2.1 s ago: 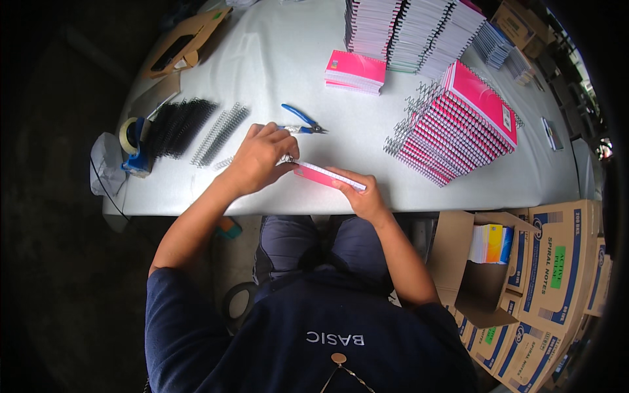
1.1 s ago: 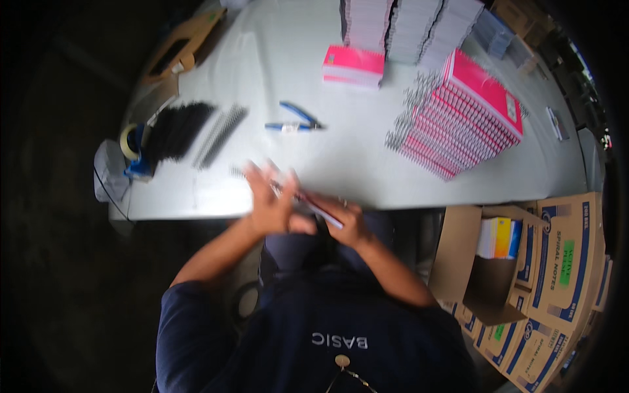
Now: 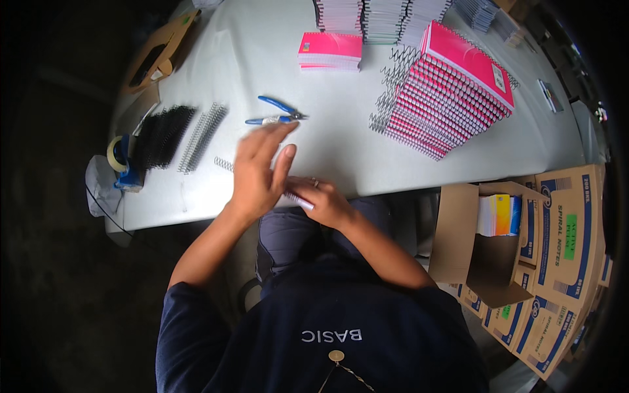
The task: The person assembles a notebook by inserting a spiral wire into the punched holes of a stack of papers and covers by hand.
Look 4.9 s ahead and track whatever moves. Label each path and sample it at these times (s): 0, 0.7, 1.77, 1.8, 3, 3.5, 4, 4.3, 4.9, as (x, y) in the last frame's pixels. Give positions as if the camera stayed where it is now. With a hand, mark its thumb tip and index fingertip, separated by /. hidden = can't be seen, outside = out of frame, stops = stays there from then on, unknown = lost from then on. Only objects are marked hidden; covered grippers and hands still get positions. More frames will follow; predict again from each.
pink notebook: (293, 196) (300, 173) (295, 187) (299, 188) (289, 197) (290, 198) (489, 63) (474, 56) (470, 56)
spiral wire coil: (255, 177) (264, 158) (266, 170) (264, 169) (268, 182) (289, 178) (482, 77) (467, 71) (461, 69)
left hand: (292, 153)/(289, 126) (309, 152)/(283, 150) (317, 199)/(268, 137) (316, 215)/(278, 157) (302, 184)/(299, 172) (297, 182)/(295, 174) (422, 62)/(434, 40) (427, 43)/(414, 26) (314, 65)/(318, 49)
right hand: (293, 195)/(283, 184) (298, 177)/(290, 166) (292, 193)/(283, 168) (290, 193)/(281, 168) (287, 187)/(286, 177) (287, 186)/(291, 179) (508, 111)/(511, 90) (507, 95)/(508, 73) (444, 149)/(465, 119)

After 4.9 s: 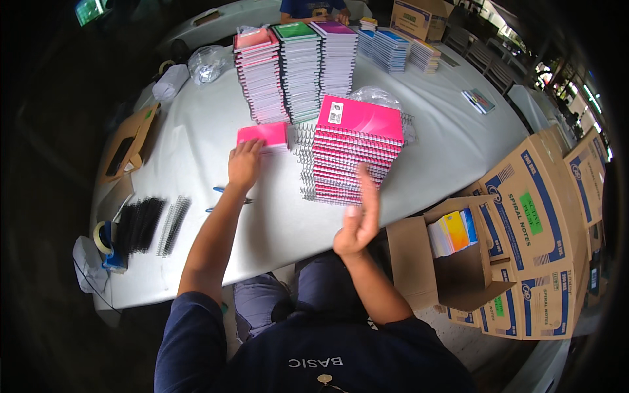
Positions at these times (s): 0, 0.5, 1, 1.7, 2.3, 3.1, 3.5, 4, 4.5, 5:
pink notebook: (262, 135) (274, 226) (271, 235) (271, 234) (264, 250) (256, 273) (264, 277) (257, 262) (264, 257) (259, 254)
spiral wire coil: hidden hidden (172, 218) (217, 232) (218, 243) (226, 262) (221, 253) (234, 252) (234, 258) (237, 258)
left hand: (259, 154)/(260, 140) (205, 227)/(197, 218) (180, 226)/(180, 218) (226, 230)/(227, 235) (264, 282)/(238, 243) (259, 289)/(218, 249) (268, 296)/(231, 253) (281, 295)/(266, 262) (260, 258)/(260, 247) (264, 256)/(258, 246)
right hand: (353, 202)/(366, 173) (284, 225)/(277, 215) (278, 236)/(269, 229) (279, 237)/(270, 228) (274, 253)/(263, 242) (262, 272)/(249, 263) (263, 272)/(253, 261) (256, 266)/(251, 245) (256, 258)/(254, 250) (258, 259)/(253, 251)

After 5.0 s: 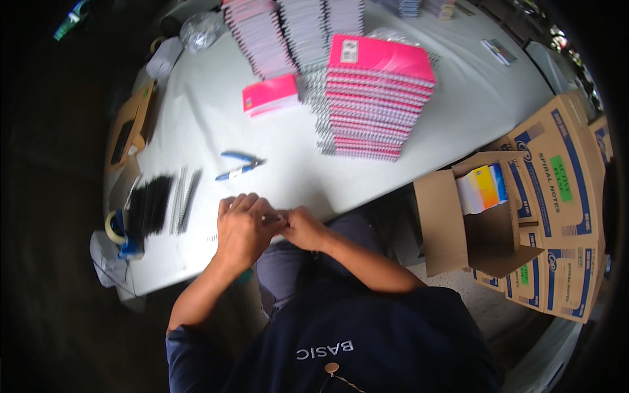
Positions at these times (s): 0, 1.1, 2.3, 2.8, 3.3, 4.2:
pink notebook: (274, 220) (377, 55) (383, 53) stops
pink notebook: (270, 92) (270, 92) (284, 199) (284, 195) (283, 195) (275, 211)
spiral wire coil: (251, 227) (376, 74) (382, 71) stops
spiral wire coil: hidden hidden (184, 203) (210, 187) (225, 209) (224, 200)
left hand: (279, 223)/(271, 213) (310, 41)/(310, 55) (195, 191)/(187, 188) (207, 189)/(206, 184) (230, 200)/(235, 207) (273, 226)/(237, 193)
right hand: (273, 226)/(267, 218) (429, 71)/(426, 59) (290, 200)/(280, 191) (291, 197)/(283, 187) (290, 196)/(282, 185) (288, 213)/(277, 202)

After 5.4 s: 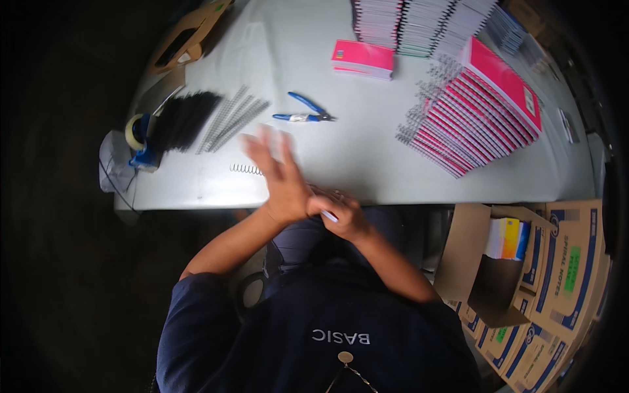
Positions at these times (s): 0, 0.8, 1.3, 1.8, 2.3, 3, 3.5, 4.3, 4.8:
pink notebook: (322, 210) (336, 182) (361, 187) (468, 170) (506, 80) stops
pink notebook: (363, 55) (363, 55) (363, 55) (363, 55) (363, 55) (349, 181) (340, 164) (341, 160) (337, 164)
spiral wire coil: (267, 174) (305, 166) (358, 177) (471, 147) (497, 93) stops
spiral wire coil: hidden hidden hidden hidden hidden hidden (234, 125) (277, 147) (278, 147)
left hand: (332, 227)/(303, 163) (338, 190)/(348, 176) (372, 187)/(374, 178) (461, 144)/(468, 108) (453, 44)/(446, 44) (324, 182)/(329, 165) (248, 120)/(239, 116) (293, 138)/(289, 156) (297, 155)/(298, 143)
right hand: (320, 203)/(312, 186) (324, 186)/(332, 157) (346, 186)/(362, 150) (469, 163)/(497, 130) (536, 117)/(537, 101) (369, 163)/(356, 155) (348, 171)/(344, 154) (349, 164)/(343, 150) (344, 170)/(337, 155)

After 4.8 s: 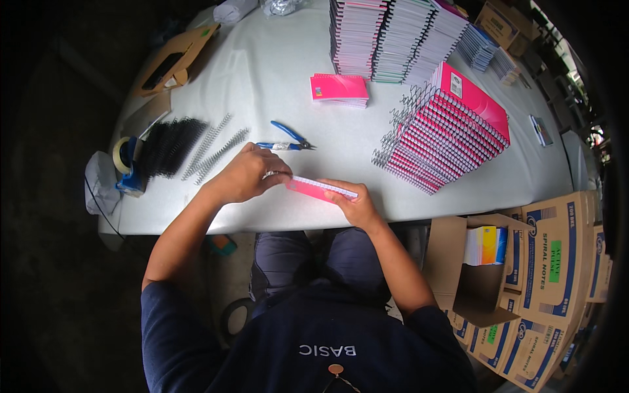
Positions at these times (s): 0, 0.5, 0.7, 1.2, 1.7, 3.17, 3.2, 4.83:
pink notebook: (318, 190) (302, 215) (308, 219) (314, 220) (315, 223) (482, 99) (483, 98) (472, 97)
pink notebook: (339, 86) (339, 86) (339, 86) (339, 86) (339, 86) (339, 86) (339, 86) (330, 185)
spiral wire coil: (263, 174) (255, 193) (255, 192) (273, 188) (280, 197) (483, 120) (484, 120) (467, 113)
left hand: (281, 181)/(283, 170) (290, 213)/(250, 163) (296, 254)/(282, 203) (310, 264)/(302, 209) (325, 258)/(313, 206) (481, 123)/(487, 101) (478, 110)/(478, 87) (230, 140)/(226, 138)
right hand: (326, 194)/(319, 181) (316, 214)/(302, 200) (316, 216)/(303, 203) (310, 223)/(307, 200) (301, 226)/(316, 185) (523, 131)/(523, 124) (521, 129)/(520, 122) (338, 191)/(332, 177)

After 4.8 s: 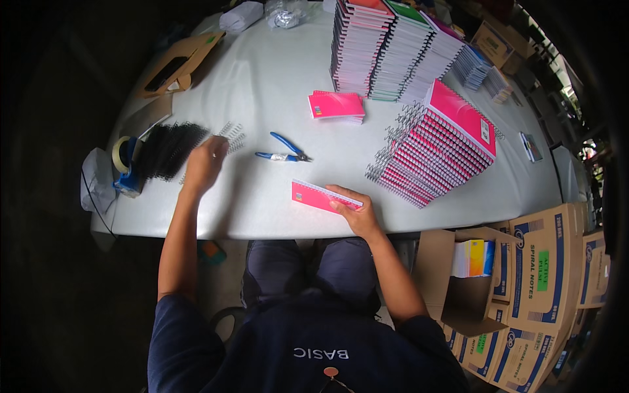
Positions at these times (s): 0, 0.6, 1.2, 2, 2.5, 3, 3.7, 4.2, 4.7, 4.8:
pink notebook: (323, 197) (321, 199) (316, 202) (302, 230) (308, 228) (299, 232) (310, 218) (422, 123) (441, 107) (440, 109)
spiral wire coil: (214, 149) (267, 177) (260, 177) (258, 196) (278, 198) (288, 213) (285, 200) (461, 129) (457, 128) (455, 130)
left hand: (231, 148)/(227, 145) (281, 178)/(276, 186) (290, 189)/(294, 177) (296, 242)/(277, 189) (307, 270)/(306, 216) (318, 250)/(304, 191) (324, 225)/(328, 218) (434, 126)/(441, 104) (425, 86)/(418, 100) (425, 86)/(417, 101)
right hand: (333, 203)/(327, 189) (331, 205)/(326, 192) (327, 208)/(322, 194) (317, 226)/(305, 214) (314, 227)/(306, 210) (304, 230)/(300, 208) (310, 220)/(320, 186) (486, 166)/(493, 149) (489, 151)/(497, 137) (487, 154)/(497, 142)

